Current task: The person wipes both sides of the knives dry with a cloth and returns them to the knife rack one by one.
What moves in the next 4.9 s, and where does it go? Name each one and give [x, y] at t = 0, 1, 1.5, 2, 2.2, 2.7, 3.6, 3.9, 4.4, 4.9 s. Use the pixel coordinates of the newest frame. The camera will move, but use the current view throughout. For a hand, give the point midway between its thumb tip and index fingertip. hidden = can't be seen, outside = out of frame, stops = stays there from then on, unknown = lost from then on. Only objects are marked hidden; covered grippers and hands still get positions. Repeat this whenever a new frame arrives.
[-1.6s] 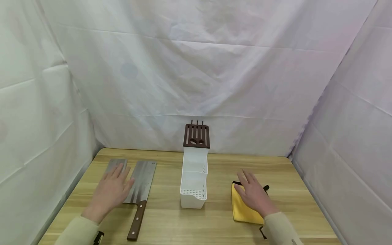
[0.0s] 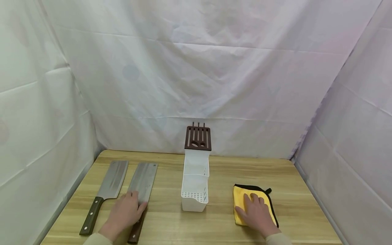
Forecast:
cleaver with brown wooden handle: [141, 193] [141, 193] [139, 195] [139, 194] [137, 192] [137, 185] [146, 172] [151, 166] [161, 155] [170, 147]
yellow cloth with black trim: [254, 206] [254, 206] [255, 206] [256, 205] [256, 205] [252, 200] [245, 185] [241, 179] [232, 168] [225, 156]
left hand: [140, 204] [143, 221] [143, 221] [137, 218] [132, 216] [130, 207] [137, 195] [143, 189] [153, 179] [162, 171]
right hand: [241, 203] [242, 209] [243, 208] [243, 208] [243, 208] [249, 197] [249, 183] [245, 178] [236, 169] [228, 156]

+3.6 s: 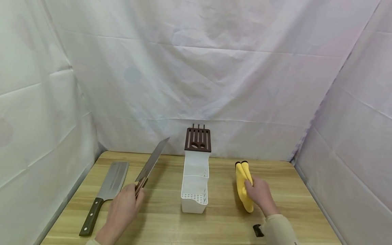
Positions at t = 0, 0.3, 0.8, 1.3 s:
cleaver with brown wooden handle: [146, 172] [151, 166] [161, 156] [170, 148]
yellow cloth with black trim: [244, 186] [240, 180] [232, 169] [225, 157]
left hand: [137, 195] [143, 190] [153, 180] [162, 172]
right hand: [248, 185] [245, 180] [236, 170] [228, 157]

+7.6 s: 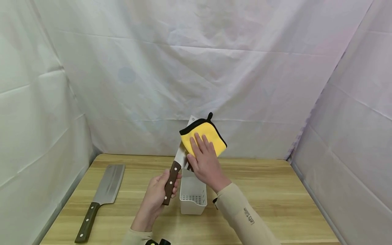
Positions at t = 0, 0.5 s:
right hand: [189, 147] [194, 139]

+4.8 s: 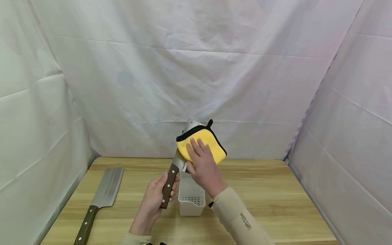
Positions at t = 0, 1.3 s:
yellow cloth with black trim: [201, 146] [190, 157]
right hand: [188, 153] [177, 168]

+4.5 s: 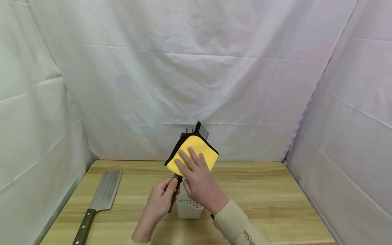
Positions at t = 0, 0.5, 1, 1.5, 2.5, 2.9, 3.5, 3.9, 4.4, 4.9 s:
yellow cloth with black trim: [192, 155] [192, 155] [191, 156] [190, 157] [197, 157] [196, 158] [198, 160] [201, 162] [205, 166] [199, 168]
left hand: [179, 185] [177, 186] [177, 182] [178, 181] [177, 185] [177, 188] [175, 188] [176, 189] [177, 193] [177, 196]
right hand: [182, 168] [181, 169] [180, 169] [179, 171] [185, 170] [183, 171] [183, 171] [186, 171] [190, 170] [182, 173]

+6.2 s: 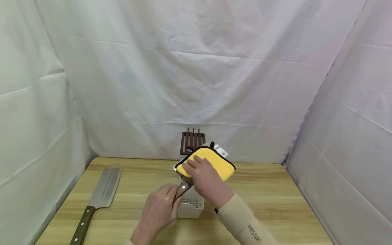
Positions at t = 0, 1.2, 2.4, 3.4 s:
yellow cloth with black trim: [206, 165] [212, 159] [212, 160] [216, 160]
right hand: [189, 170] [193, 160] [194, 164] [199, 161]

